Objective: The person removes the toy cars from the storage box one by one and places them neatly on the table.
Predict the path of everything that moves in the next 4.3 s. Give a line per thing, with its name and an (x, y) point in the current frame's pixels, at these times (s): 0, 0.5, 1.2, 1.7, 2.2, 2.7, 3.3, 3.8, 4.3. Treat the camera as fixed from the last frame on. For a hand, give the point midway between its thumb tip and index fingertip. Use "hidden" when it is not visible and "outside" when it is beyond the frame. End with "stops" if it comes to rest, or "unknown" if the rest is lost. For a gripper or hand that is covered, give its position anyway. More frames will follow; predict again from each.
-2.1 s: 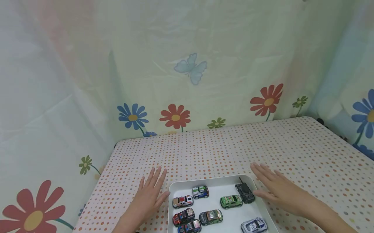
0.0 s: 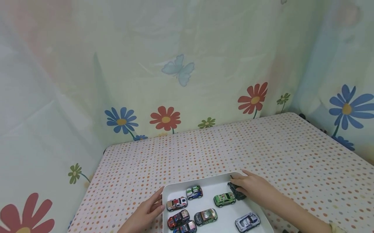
dark green toy tank: (236, 191) (236, 191) (236, 191) (237, 191) (234, 176) (239, 161) (243, 163) stops
right hand: (242, 186) (242, 186) (242, 186) (242, 186) (240, 171) (247, 155) (250, 157) (249, 160) (244, 165)

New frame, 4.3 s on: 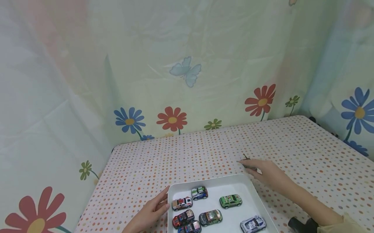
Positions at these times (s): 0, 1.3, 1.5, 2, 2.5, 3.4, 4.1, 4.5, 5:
light green toy car: (231, 201) (230, 201) (230, 200) (241, 160) (261, 159) (263, 161) stops
right hand: (250, 167) (239, 200) (239, 200) (253, 161) (274, 159) (273, 163) (260, 180) (253, 220) (255, 232)

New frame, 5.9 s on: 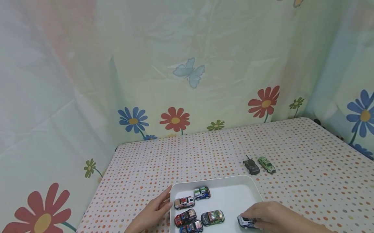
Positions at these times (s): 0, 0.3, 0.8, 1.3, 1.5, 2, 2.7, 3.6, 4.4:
white and navy toy car: (248, 222) (249, 205) (263, 174) (278, 163) stops
right hand: (254, 224) (254, 204) (270, 172) (286, 159) (288, 158) (285, 160) (280, 156) (224, 220) (224, 221)

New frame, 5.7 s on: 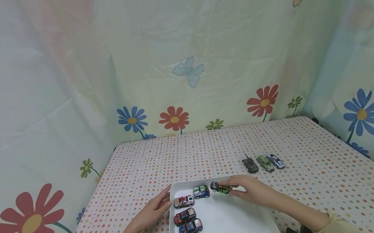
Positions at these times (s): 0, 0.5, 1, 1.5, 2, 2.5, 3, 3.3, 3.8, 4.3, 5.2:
black and green toy car: (221, 189) (241, 164) (269, 151) (285, 154) (287, 157) stops
right hand: (232, 191) (252, 166) (278, 153) (296, 156) (298, 158) (297, 158) (244, 162) (217, 182) (211, 195) stops

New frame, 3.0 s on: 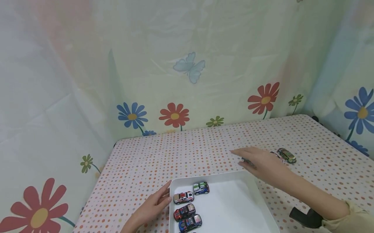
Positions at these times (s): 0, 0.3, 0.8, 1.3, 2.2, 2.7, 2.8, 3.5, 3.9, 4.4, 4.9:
blue, green and white toy car: (201, 188) (201, 188) (201, 190) (203, 190) (204, 190) (219, 169) (227, 164) (259, 166) (259, 175) (260, 177) (260, 178)
right hand: (244, 159) (217, 179) (211, 191) (213, 193) (212, 191) (225, 171) (235, 165) (268, 168) (267, 176) (268, 180) (268, 182)

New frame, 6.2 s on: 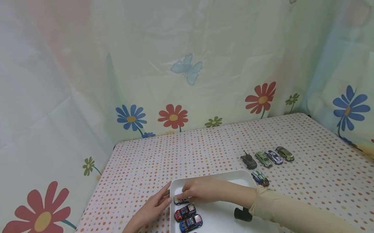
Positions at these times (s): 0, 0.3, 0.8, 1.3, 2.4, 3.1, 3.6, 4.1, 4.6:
white and red toy car: (182, 199) (182, 200) (181, 201) (181, 196) (248, 155) (275, 168) (275, 175) (275, 175) (278, 178)
right hand: (191, 199) (189, 200) (188, 201) (189, 196) (255, 156) (281, 170) (282, 176) (277, 174) (207, 179)

